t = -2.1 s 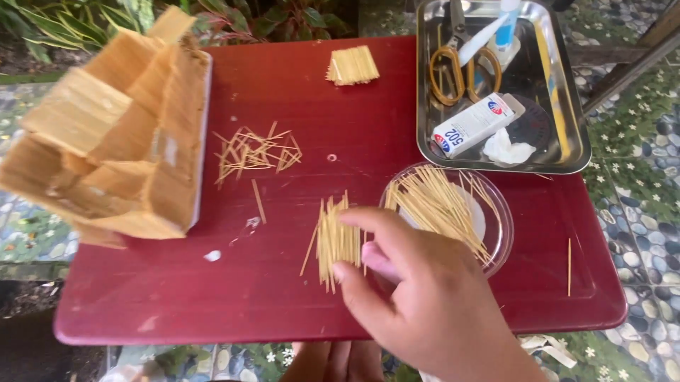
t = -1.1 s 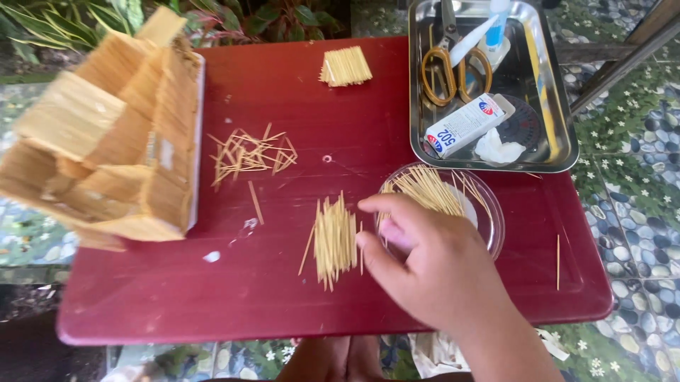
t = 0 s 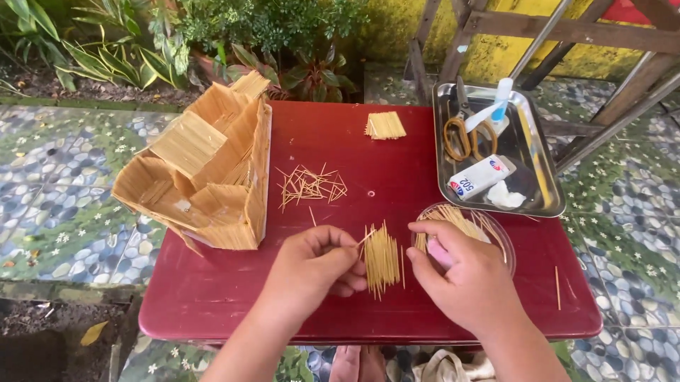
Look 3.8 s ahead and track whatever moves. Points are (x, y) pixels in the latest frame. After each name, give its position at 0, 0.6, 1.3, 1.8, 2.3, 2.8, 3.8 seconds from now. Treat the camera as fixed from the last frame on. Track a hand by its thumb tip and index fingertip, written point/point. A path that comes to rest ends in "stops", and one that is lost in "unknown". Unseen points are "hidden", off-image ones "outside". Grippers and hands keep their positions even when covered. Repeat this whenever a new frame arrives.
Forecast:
pink nail file block: (441, 253) (445, 257) (443, 262) (445, 260) (455, 256) (491, 246) (470, 260)
left hand: (353, 250)/(355, 252) (363, 242)/(363, 253) (348, 257)/(368, 243) (352, 265)/(359, 268) (365, 271)/(372, 271) (361, 256)/(373, 252) (360, 249)/(371, 244)
right hand: (413, 254)/(411, 231) (417, 259)/(415, 236) (414, 263)/(412, 240) (417, 261)/(414, 239) (425, 256)/(423, 234) (457, 245)/(471, 236) (467, 238)/(475, 213)

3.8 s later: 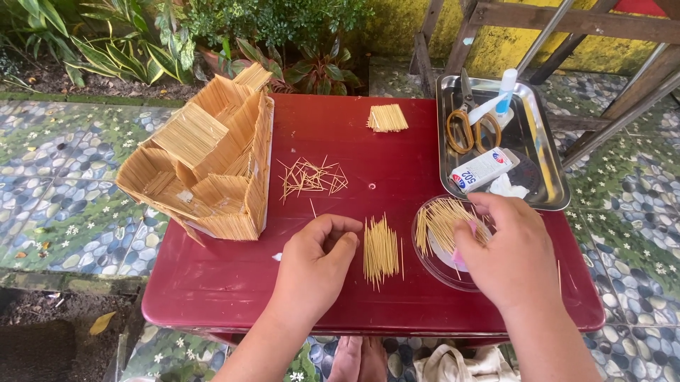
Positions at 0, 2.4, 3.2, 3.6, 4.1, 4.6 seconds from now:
left hand: (350, 238)/(362, 233) (453, 365)/(448, 254) (461, 360)/(424, 240) (453, 341)/(425, 235) stops
right hand: (460, 224)/(468, 199) outside/(405, 317) (366, 298)/(402, 204) (368, 294)/(399, 205) stops

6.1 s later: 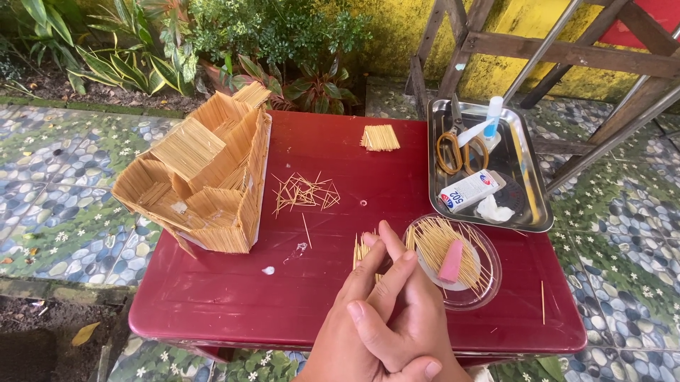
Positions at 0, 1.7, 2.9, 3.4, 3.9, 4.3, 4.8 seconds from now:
pink nail file block: (452, 262) (452, 262) (452, 262) (452, 262) (452, 262) (452, 265) (493, 238)
right hand: (356, 304)/(386, 223) (358, 296)/(341, 312) (363, 296)/(343, 323) (360, 290)/(341, 316) (353, 310)/(335, 282) (443, 245)/(471, 252) (488, 245)/(475, 256)

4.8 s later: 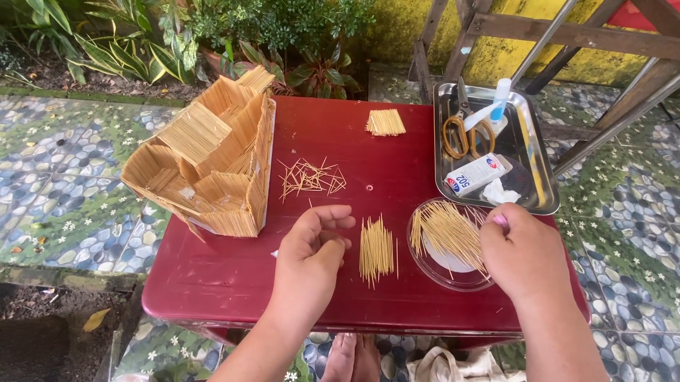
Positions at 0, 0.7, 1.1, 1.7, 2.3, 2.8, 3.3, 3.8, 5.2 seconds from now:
pink nail file block: (499, 221) (478, 233) (485, 230) (418, 249) (409, 240) (387, 249) stops
single toothpick: hidden hidden hidden (384, 239) (371, 240) hidden hidden hidden (359, 233)
left hand: (334, 246)/(349, 214) (336, 247)/(350, 218) (338, 248)/(355, 221) (389, 259)/(386, 243) (373, 246)/(376, 244) (382, 254)/(382, 259) (381, 256)/(384, 261) (376, 258)/(383, 263) (369, 240)/(368, 253)
right hand: (494, 228)/(481, 239) (458, 235)/(463, 248) (467, 231)/(455, 235) (387, 248)/(382, 249) (410, 235)/(385, 225) (384, 247)/(387, 262) (388, 247)/(392, 262) (390, 244)/(396, 264) (386, 248)/(386, 261)

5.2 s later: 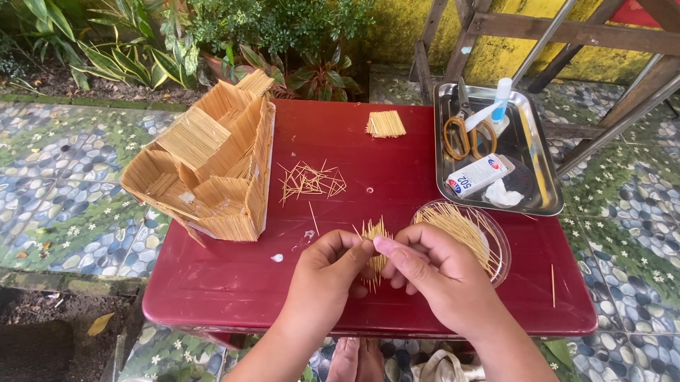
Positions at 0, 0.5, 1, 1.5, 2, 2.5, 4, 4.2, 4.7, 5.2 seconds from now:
pink nail file block: (391, 249) (406, 229) (412, 233) (397, 248) (411, 259) (404, 267) (405, 264) (406, 264) (407, 262) (429, 254)
single toothpick: (359, 236) (384, 253) (382, 253) (381, 262) (380, 271) (380, 281) hidden hidden (381, 274) (373, 237)
left hand: (369, 243)/(369, 256) (386, 260)/(388, 265) (385, 257)/(387, 267) (380, 258)/(387, 270) (380, 254)/(386, 266) (383, 260)/(388, 271) (386, 263)/(384, 273) (382, 262)/(383, 270) (381, 257)/(382, 268) (365, 243)/(367, 259)
right hand: (387, 251)/(387, 264) (402, 233)/(404, 249) (403, 234)/(404, 251) (391, 247)/(397, 267) (378, 287)/(386, 223) (370, 304)/(374, 234) (382, 291)/(381, 236) (382, 290)/(382, 235) (382, 286)/(385, 237) (392, 270)/(403, 227)

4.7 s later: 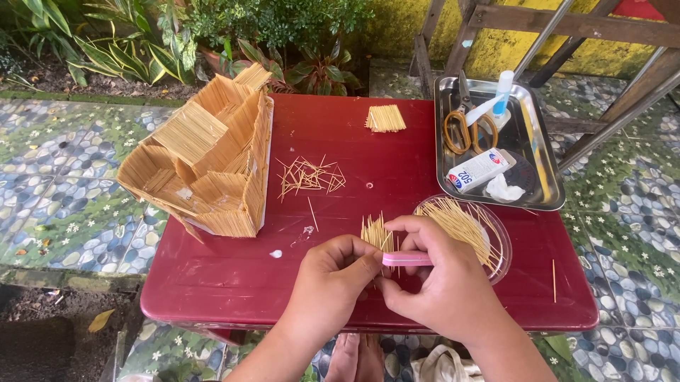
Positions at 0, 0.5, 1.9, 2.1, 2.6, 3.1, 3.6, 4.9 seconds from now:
pink nail file block: (407, 259) (429, 250) (412, 263) (413, 263) (409, 264) (407, 265) (423, 249) (393, 240)
single toothpick: (381, 271) (373, 233) hidden hidden (327, 219) (333, 228) hidden hidden
left hand: (381, 254)/(381, 264) (365, 240)/(366, 255) (329, 241)/(318, 225) (325, 234)/(315, 238) (308, 242)/(308, 232) (326, 240)/(310, 245) (354, 250)/(349, 256) (388, 262)/(384, 272)
right hand: (382, 283)/(385, 233) (393, 267)/(403, 223) (394, 257)/(389, 247) (395, 258)/(390, 249) (392, 261)/(387, 253) (390, 262)/(385, 253) (391, 249)/(386, 237) (388, 238)/(393, 256)

